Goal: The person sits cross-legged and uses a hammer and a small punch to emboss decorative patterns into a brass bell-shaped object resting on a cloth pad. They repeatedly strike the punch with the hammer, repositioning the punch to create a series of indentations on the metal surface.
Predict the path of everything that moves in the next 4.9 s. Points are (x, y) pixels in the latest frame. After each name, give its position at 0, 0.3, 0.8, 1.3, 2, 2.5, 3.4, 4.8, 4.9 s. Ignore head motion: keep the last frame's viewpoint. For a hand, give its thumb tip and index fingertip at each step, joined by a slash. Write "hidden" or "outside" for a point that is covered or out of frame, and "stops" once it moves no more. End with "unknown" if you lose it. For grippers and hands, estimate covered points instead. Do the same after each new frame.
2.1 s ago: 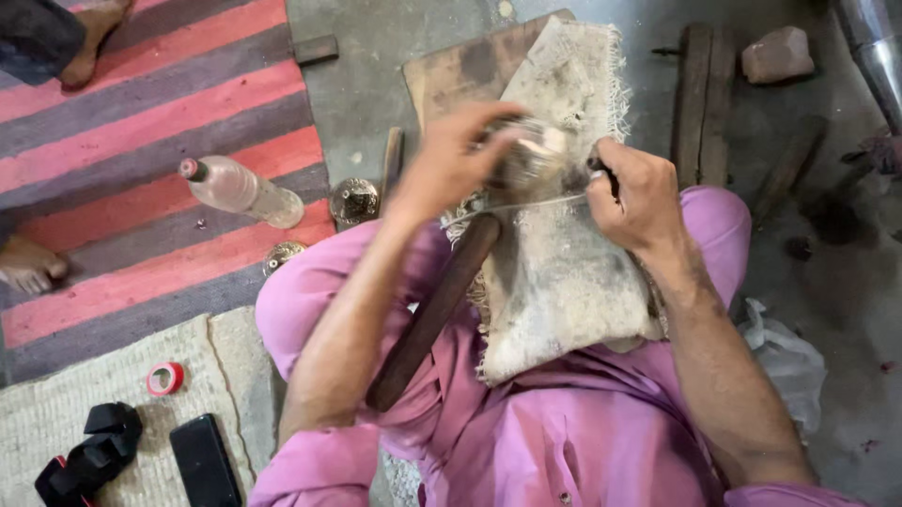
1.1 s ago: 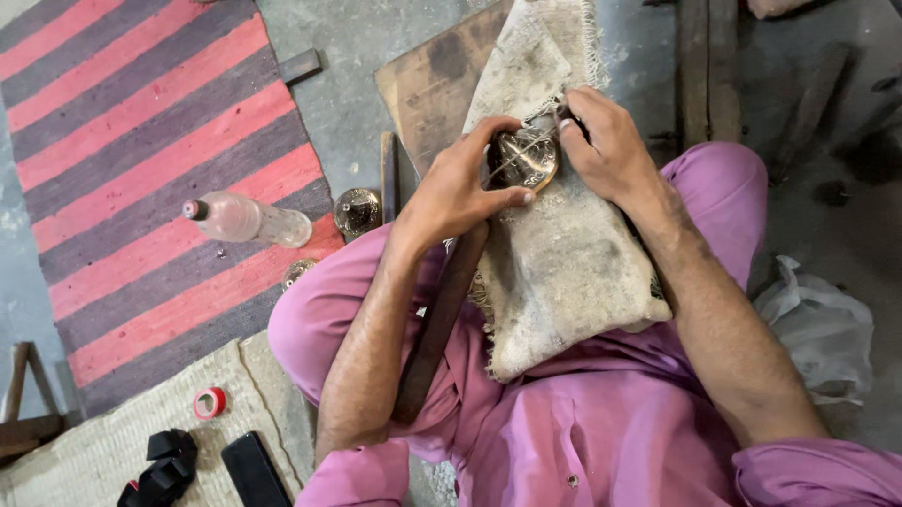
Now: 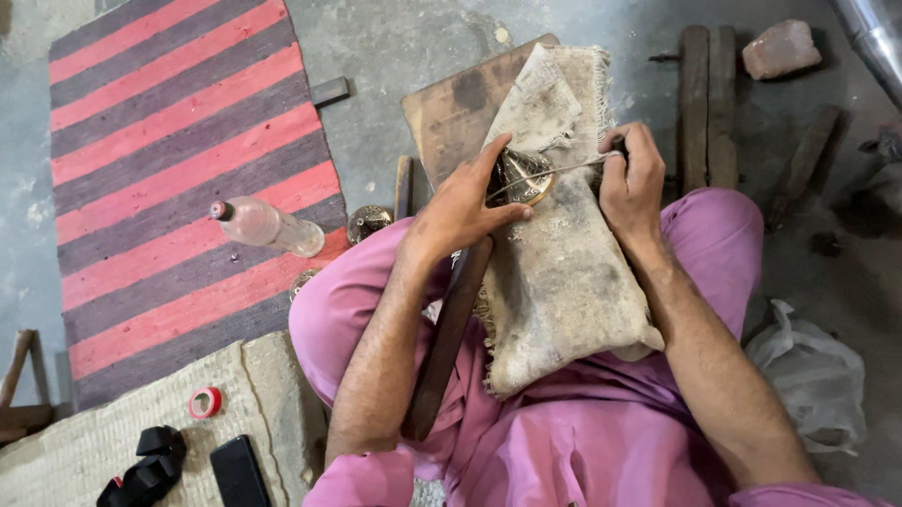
engraved brass cone: (523, 177) (525, 178) (521, 177) (517, 174) (500, 176) stops
dark wooden mallet stick: (448, 335) (448, 335) (448, 335) (448, 335) (425, 309) (354, 255) (347, 210) (336, 131) (324, 137)
small dark metal punch: hidden hidden hidden hidden (585, 99) (451, 104) (449, 126) (441, 140) (444, 141)
white string: (543, 173) (537, 175) (530, 185) (524, 186) (481, 191) stops
left hand: (527, 216)/(505, 131) (525, 215)/(501, 135) (510, 212)/(484, 140) (502, 210)/(479, 137) (412, 257)/(425, 250) (373, 232)/(353, 215) (370, 236)/(347, 195) (330, 130)/(345, 91) (325, 133)/(341, 92)
right hand: (611, 140)/(602, 142) (599, 167)/(585, 158) (598, 133)/(591, 153) (544, 174)/(545, 179) (583, 93)/(582, 86) (446, 111)/(446, 93) (443, 131)/(442, 117) (440, 142)/(439, 128) (443, 142)/(443, 127)

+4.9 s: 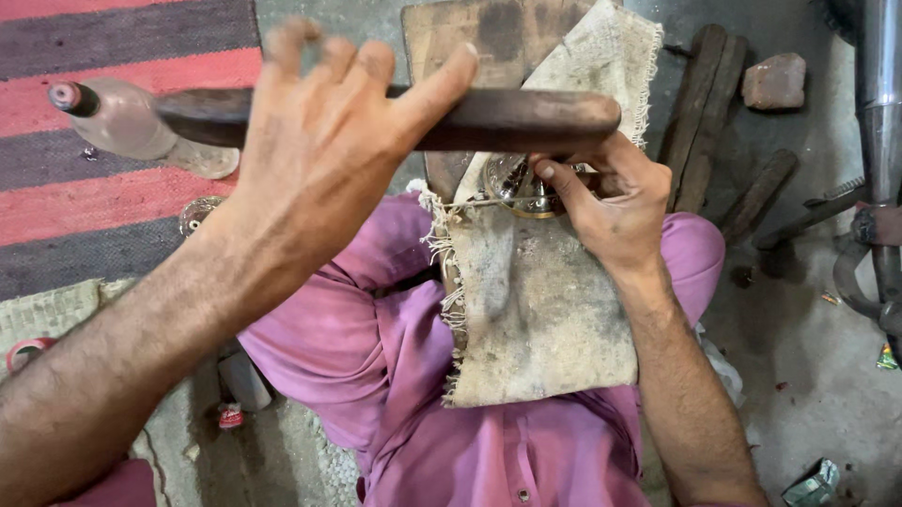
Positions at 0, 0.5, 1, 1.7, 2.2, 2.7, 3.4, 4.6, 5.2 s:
dark wooden mallet stick: (388, 120) (422, 102) (457, 100) (444, 84) (513, 47) (475, 85) (448, 74) (460, 67) (505, 51)
small dark metal punch: (551, 162) (554, 158) (564, 155) (582, 144) (581, 141) (590, 140) (585, 138) (598, 140) (630, 119)
left hand: (387, 108)/(457, 46) (401, 92)/(468, 40) (415, 102)/(469, 27) (409, 110)/(469, 17) (454, 46)/outside (439, 110)/(510, 18) (451, 72)/(524, 18) (479, 56)/(553, 9) (478, 88)/outside
right hand: (548, 163)/(558, 141) (550, 159)/(559, 139) (551, 161)/(561, 133) (571, 152)/(583, 122) (567, 148)/(571, 128) (586, 147)/(588, 121) (583, 145)/(593, 121) (594, 145)/(599, 123) (616, 129)/(625, 103)

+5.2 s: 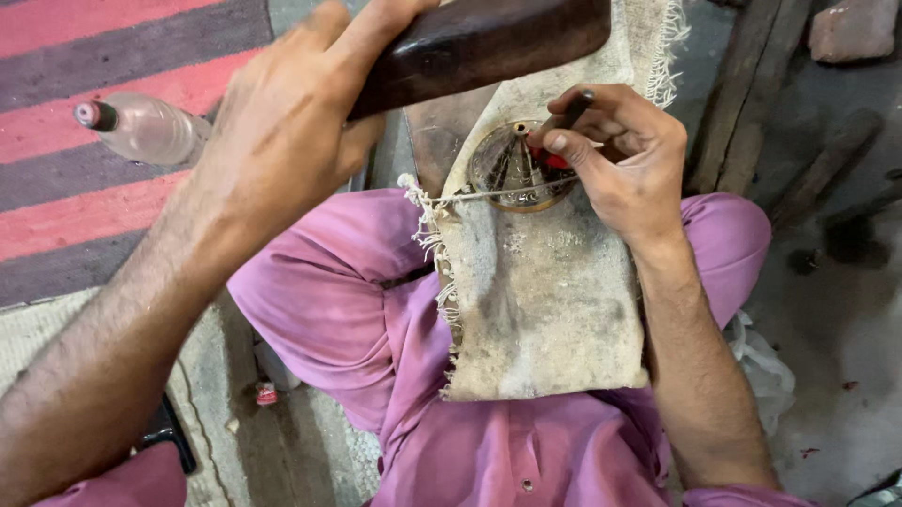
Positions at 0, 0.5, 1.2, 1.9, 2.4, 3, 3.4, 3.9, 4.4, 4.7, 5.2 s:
dark wooden mallet stick: (411, 61) (302, 47) (412, 67) (439, 23) (468, 14) (485, 6) outside outside outside outside outside
small dark metal punch: (565, 123) (540, 127) (566, 113) (573, 115) (582, 113) (585, 112) (595, 107) (608, 88) (601, 98) (619, 78) (630, 76)
left hand: (365, 111)/outside (368, 52)/outside (376, 122)/(416, 19) (422, 53)/outside (406, 44)/outside (423, 46)/outside (444, 24)/outside (484, 56)/outside (441, 13)/outside (455, 74)/outside (487, 45)/outside
right hand: (550, 134)/(558, 104) (537, 134)/(544, 103) (555, 130)/(558, 104) (567, 121)/(570, 97) (572, 123)/(575, 95) (578, 122)/(580, 94) (587, 118)/(586, 94) (595, 103)/(600, 79) (596, 109)/(595, 86) (614, 95)/(612, 73) (616, 86)/(619, 68)

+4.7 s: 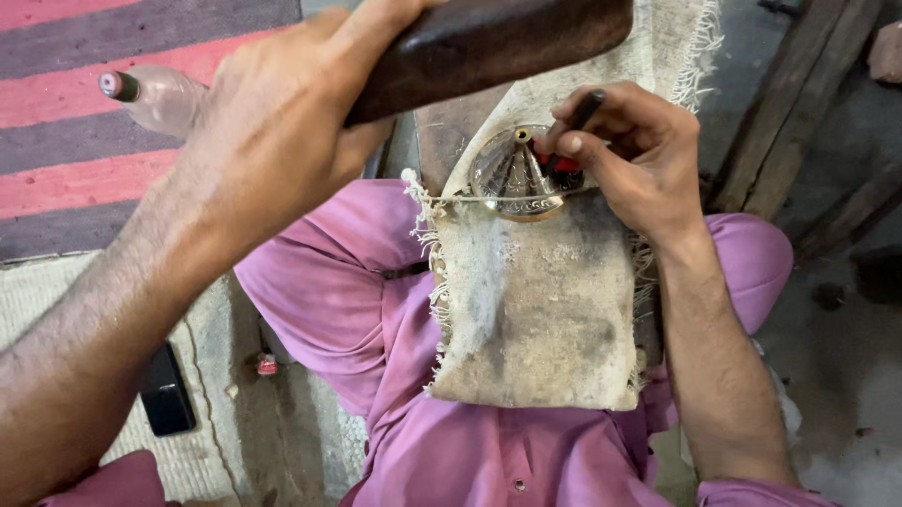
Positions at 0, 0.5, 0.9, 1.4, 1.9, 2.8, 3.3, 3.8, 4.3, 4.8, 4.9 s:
engraved brass cone: (519, 173) (519, 173) (519, 173) (519, 173) (519, 173) (519, 173) (519, 173) (557, 159) (529, 181) (513, 180) (513, 180)
dark wooden mallet stick: (420, 62) (472, 8) (527, 8) (476, 1) outside (447, 206) (420, 261) (311, 455) (311, 455) (253, 368) (284, 361)
small dark metal punch: (574, 121) (592, 116) (594, 118) (595, 123) (597, 119) (602, 106) (704, 110) (701, 215) (602, 244) (475, 186) (480, 183)
left hand: (381, 111)/outside (423, 81)/outside (416, 45)/outside (430, 32)/outside (446, 49)/outside unknown
right hand: (566, 139)/(568, 115) (577, 126)/(582, 107) (578, 130)/(583, 108) (585, 131)/(587, 106) (588, 132)/(588, 106) (589, 122)/(589, 97) (703, 106)/(701, 90) (696, 218)/(703, 199) (587, 247)/(601, 214) (467, 198)/(467, 166) (471, 197)/(474, 168)

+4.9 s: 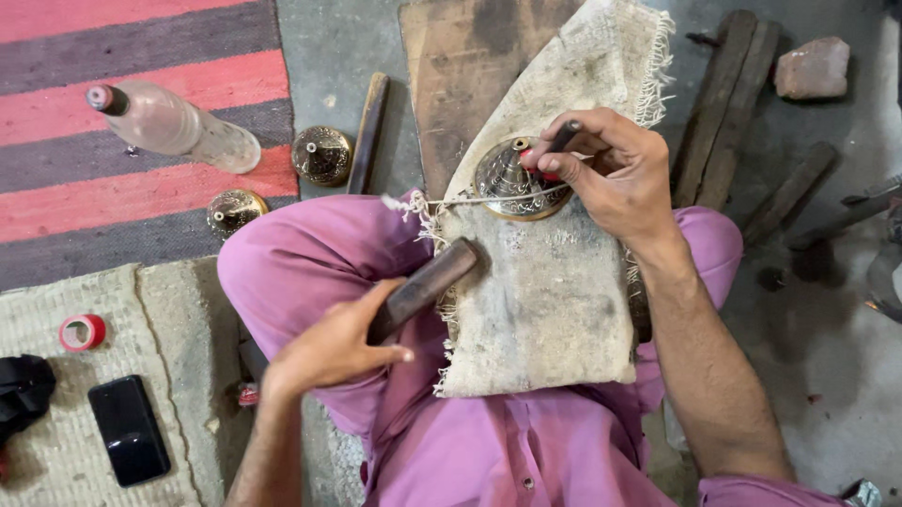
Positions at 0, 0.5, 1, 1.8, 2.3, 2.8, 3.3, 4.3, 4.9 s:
dark wooden mallet stick: (395, 310) (454, 206) (506, 145) (544, 84) (617, 39) (725, 6) (555, 11) (675, 5) outside
small dark metal punch: (555, 145) (578, 152) (582, 153) (589, 145) (599, 134) (609, 127) (612, 119) (624, 111) (626, 111)
left hand: (410, 343)/(406, 274) (422, 219)/(417, 143) (440, 125)/(520, 42) (461, 96)/(550, 12) (454, 77)/(544, 1) (493, 95)/outside (461, 59)/outside (517, 57)/outside (528, 42)/outside
right hand: (546, 159)/(550, 133) (568, 164)/(571, 139) (575, 161)/(582, 130) (583, 154)/(585, 124) (590, 150)/(591, 123) (601, 139)/(606, 112) (604, 126)/(602, 110) (617, 120)/(621, 98) (619, 121)/(621, 101)

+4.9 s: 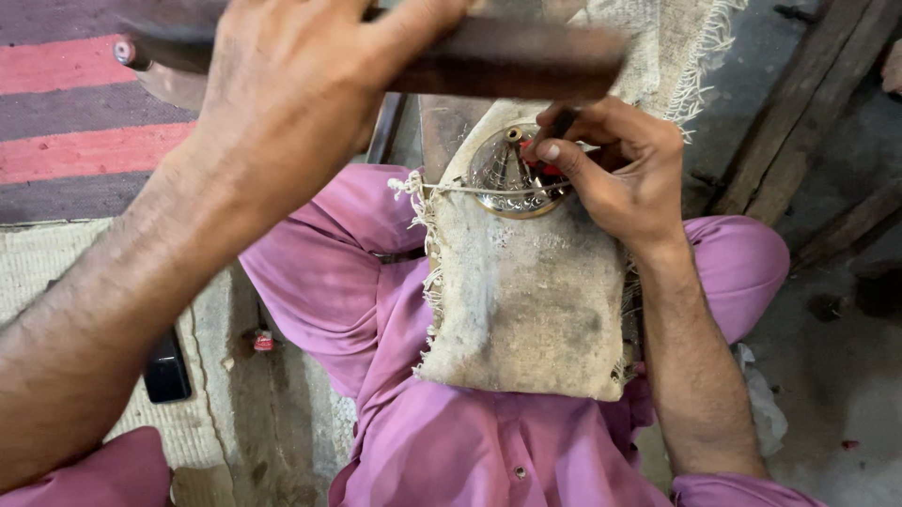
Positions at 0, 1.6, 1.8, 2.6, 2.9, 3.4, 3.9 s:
engraved brass cone: (516, 172) (516, 172) (516, 172) (516, 172) (542, 161) (550, 185) (548, 182)
dark wooden mallet stick: (374, 46) hidden (352, 29) (404, 316) (353, 398) stops
small dark metal punch: (554, 132) (560, 122) (559, 125) (670, 115) (700, 145) (710, 154) (676, 131)
right hand: (545, 143)/(550, 121) (550, 136)/(549, 114) (550, 141)/(548, 117) (673, 117)/(678, 89) (698, 143)/(706, 122) (710, 149)/(719, 132) (678, 123)/(686, 112)

